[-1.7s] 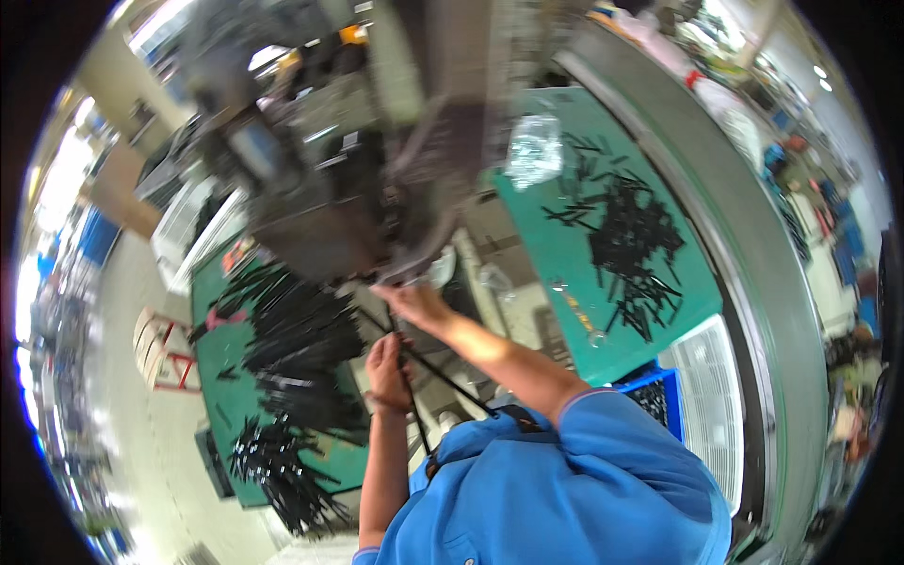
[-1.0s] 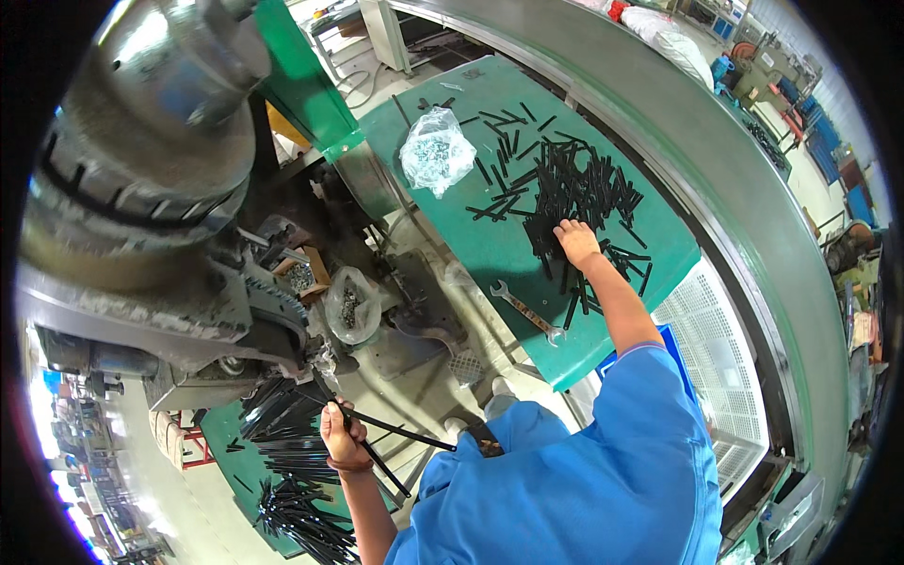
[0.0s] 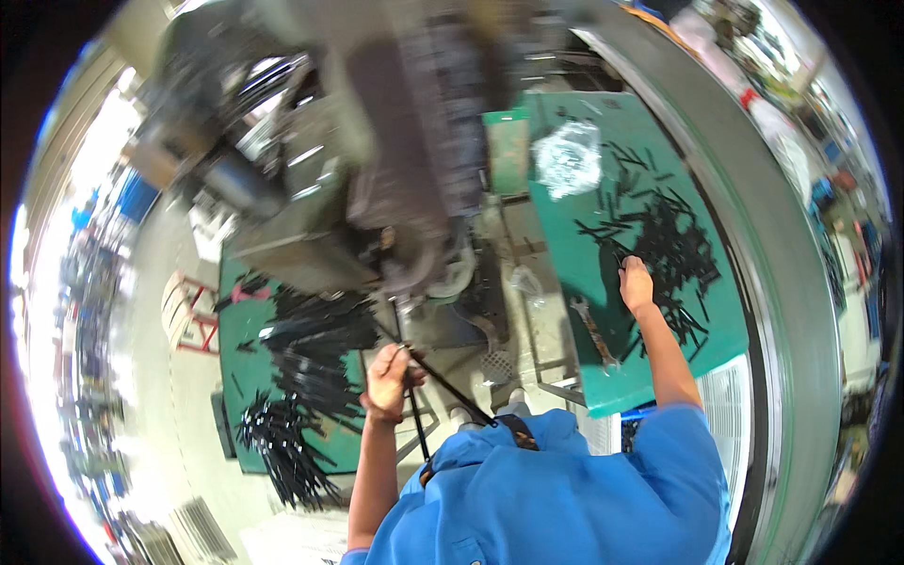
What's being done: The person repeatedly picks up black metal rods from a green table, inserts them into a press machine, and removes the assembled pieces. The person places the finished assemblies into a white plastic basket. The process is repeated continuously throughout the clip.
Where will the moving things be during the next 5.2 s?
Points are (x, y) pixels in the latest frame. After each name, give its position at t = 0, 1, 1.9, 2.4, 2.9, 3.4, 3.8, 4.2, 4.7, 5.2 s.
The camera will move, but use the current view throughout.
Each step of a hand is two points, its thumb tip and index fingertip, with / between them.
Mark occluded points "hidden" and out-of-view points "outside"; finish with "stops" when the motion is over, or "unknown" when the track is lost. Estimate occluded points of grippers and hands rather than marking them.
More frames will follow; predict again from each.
crossed pair of long black rods: (405, 353) (407, 346) (379, 356) (346, 387) (368, 391) (386, 379) (419, 347) (431, 339) (426, 338) (420, 335)
short black metal strip: hidden (423, 314) (403, 311) (353, 337) (380, 340) (402, 329) (449, 301) (460, 294) (455, 300) (451, 294)
short black metal strip: hidden (466, 351) (443, 350) (389, 329) (384, 319) (387, 311) (366, 328) (375, 318) (371, 321) (359, 318)
left hand: (402, 351)/(408, 351) (406, 345)/(414, 346) (380, 357)/(387, 360) (346, 388)/(354, 386) (369, 397)/(376, 393) (387, 384)/(396, 382) (420, 351)/(430, 349) (431, 336)/(439, 334) (429, 342)/(438, 340) (424, 340)/(433, 338)
right hand: (622, 271)/(625, 265) (469, 322)/(476, 324) (455, 317)/(466, 328) (405, 298)/(411, 309) (423, 250)/(429, 238) (399, 288)/(407, 297) (479, 273)/(481, 282) (465, 384)/(455, 386) (456, 388)/(445, 389) (453, 390)/(443, 390)

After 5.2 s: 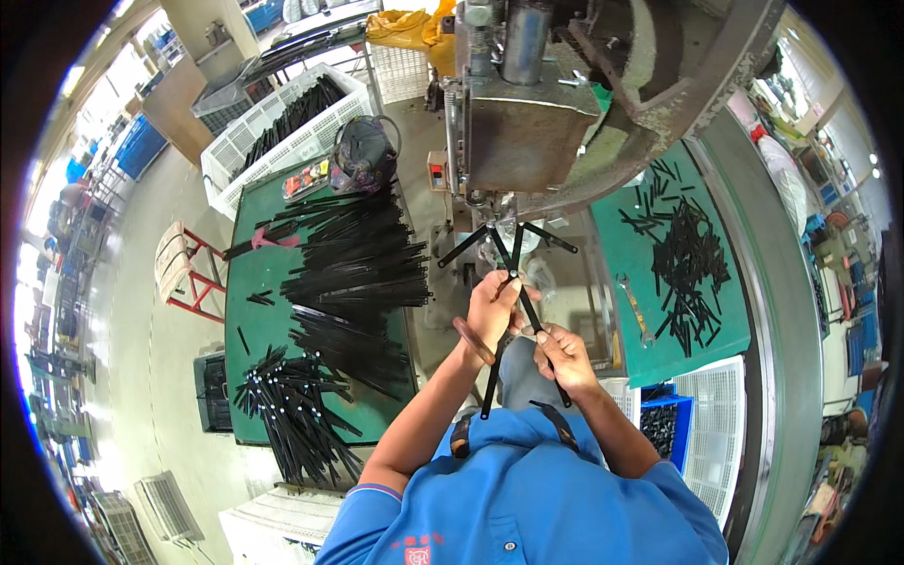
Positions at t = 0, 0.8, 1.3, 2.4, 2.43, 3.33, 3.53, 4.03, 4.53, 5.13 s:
crossed pair of long black rods: (513, 277) (276, 416) hidden hidden hidden hidden hidden hidden hidden hidden
crossed pair of long black rods: hidden hidden hidden (357, 340) (358, 336) (437, 317) (451, 298) (478, 280) (453, 298) (490, 279)
left hand: (518, 280)/(524, 282) (279, 414)/(266, 410) (286, 408)/(273, 403) (400, 398)/(383, 388) (398, 397)/(383, 388) (424, 310)/(429, 305) (428, 306)/(410, 292) (410, 340)/(410, 336) (453, 299)/(462, 295) (489, 263)/(489, 259)
right hand: (540, 334)/(527, 336) (390, 351)/(395, 339) (389, 340)/(390, 340) (385, 349)/(387, 342) (386, 347)/(387, 341) (483, 335)/(475, 339) (511, 327)/(504, 330) (530, 325)/(522, 324) (512, 324)/(515, 324) (507, 212)/(505, 198)

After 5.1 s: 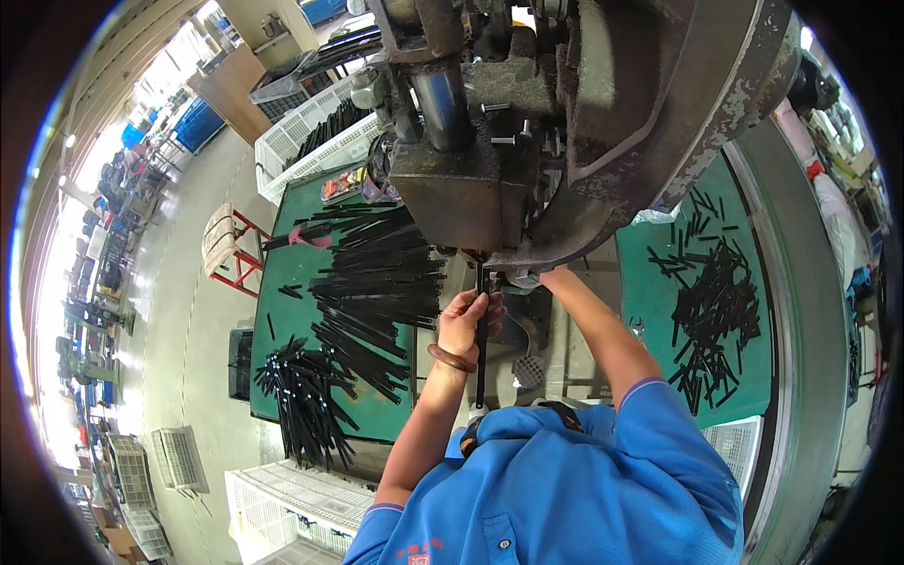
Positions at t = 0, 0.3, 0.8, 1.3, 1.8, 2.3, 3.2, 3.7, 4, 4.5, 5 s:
left hand: (483, 298)/(484, 294) (480, 303)/(483, 300) (487, 307)/(489, 309) (489, 315)/(495, 319) (468, 349)/(474, 345) (459, 347)/(466, 344) (469, 311)/(478, 318) (468, 315)/(473, 323) (473, 313)/(478, 321) stops
right hand: (523, 241)/(522, 227) (535, 263)/(535, 254) (486, 268)/(492, 263) (504, 286)/(499, 293) (491, 282)/(493, 291) (497, 328)/(500, 334) (501, 374)/(504, 370) (525, 258)/(529, 255) (511, 235)/(517, 229) (513, 235)/(517, 228) (489, 270)/(493, 266)

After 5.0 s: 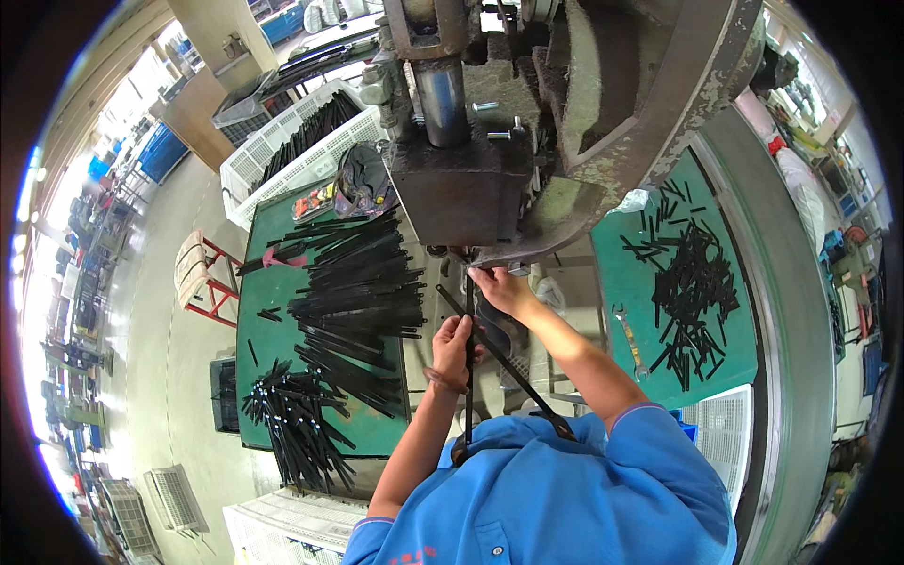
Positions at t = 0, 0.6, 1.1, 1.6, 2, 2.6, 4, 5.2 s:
crossed pair of long black rods: (469, 322) (472, 322) (457, 337) (455, 336) (459, 337) (465, 331) (469, 322) (420, 350)
short black metal strip: hidden hidden hidden hidden hidden hidden (490, 294) (453, 306)
short black metal strip: hidden hidden hidden hidden hidden (583, 322) (541, 375) hidden
left hand: (466, 316)/(471, 321) (467, 315)/(473, 320) (446, 320)/(452, 323) (445, 322)/(451, 324) (446, 322)/(453, 323) (458, 322)/(460, 325) (468, 313)/(477, 320) (415, 345)/(430, 349)
right hand: (473, 271)/(477, 267) (494, 256)/(494, 247) (691, 346)/(692, 348) (679, 322)/(679, 320) (677, 307)/(678, 304) (569, 308)/(574, 305) (544, 354)/(542, 356) (524, 207)/(515, 204)

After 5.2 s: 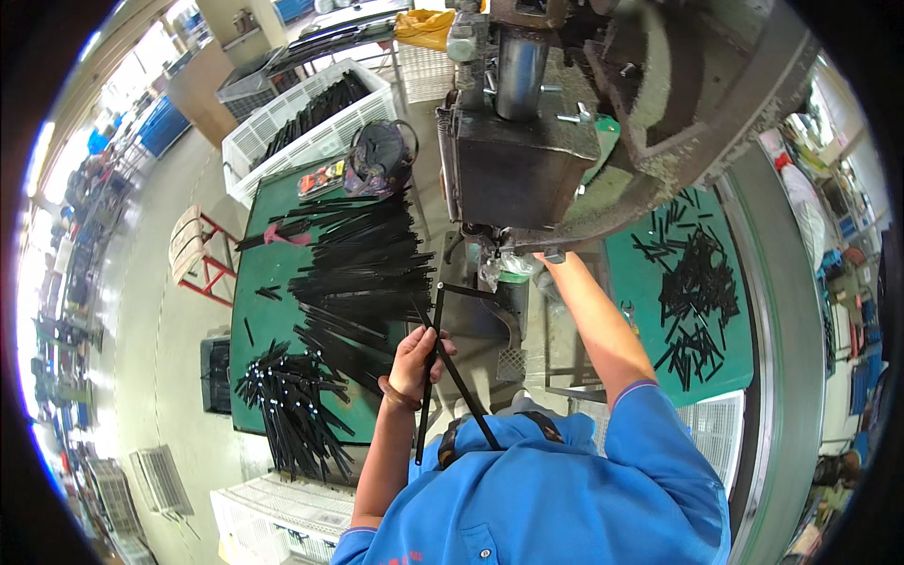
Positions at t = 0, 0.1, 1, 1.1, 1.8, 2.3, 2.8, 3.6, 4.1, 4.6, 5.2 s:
crossed pair of long black rods: (434, 336) (432, 338) (466, 328) (464, 328) (505, 300) (502, 300) (499, 305) (467, 308) (296, 411) hidden hidden
short black metal strip: (470, 292) (466, 293) (497, 281) (497, 282) (553, 276) (549, 273) (544, 283) (513, 273) hidden hidden hidden
short black metal strip: hidden hidden (460, 259) (461, 259) (463, 257) (466, 256) (463, 255) (429, 255) hidden hidden hidden
few long black rods: hidden hidden hidden hidden hidden hidden hidden hidden hidden (378, 333) (407, 337)
left hand: (429, 331)/(443, 335) (429, 333)/(443, 337) (465, 322)/(477, 331) (464, 322)/(477, 332) (506, 296)/(514, 306) (505, 296)/(513, 307) (502, 303)/(510, 313) (470, 318)/(465, 318) (310, 413)/(297, 407) (318, 407)/(302, 399) (328, 406)/(304, 399)
right hand: (543, 197)/(534, 194) (538, 194)/(529, 191) (519, 234)/(502, 234) (509, 250)/(491, 251) (550, 323)/(538, 333) (512, 362)/(509, 371) (505, 366)/(504, 380) (475, 368)/(470, 376) (399, 358)/(401, 348) (404, 352)/(408, 340) (442, 342)/(445, 344)

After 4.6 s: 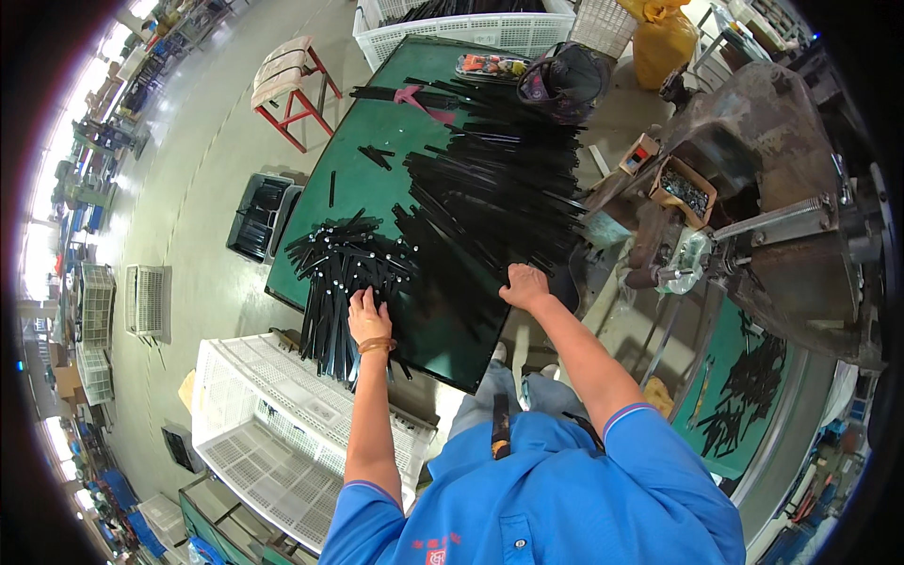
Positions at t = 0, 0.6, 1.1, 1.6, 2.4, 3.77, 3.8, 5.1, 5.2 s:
few long black rods: (487, 254) (531, 281) (558, 300) (507, 282) hidden hidden hidden hidden hidden
bundle of riveted black rod assemblies: (350, 285) (350, 285) (350, 285) (350, 285) (360, 291) (246, 395) (244, 404) (359, 426) (359, 429)
left hand: (383, 303)/(368, 287) (392, 305)/(370, 287) (417, 315)/(401, 294) (416, 322)/(401, 302) (336, 297)/(321, 286) (263, 399)/(265, 397) (262, 409)/(264, 408) (376, 436)/(390, 433) (378, 438)/(390, 435)
right hand: (505, 288)/(514, 277) (563, 305)/(564, 308) (596, 344)/(597, 344) (562, 325)/(561, 326) (401, 333)/(425, 306) (258, 387)/(258, 381) (256, 398)/(256, 392) (350, 416)/(342, 411) (351, 416)/(342, 411)

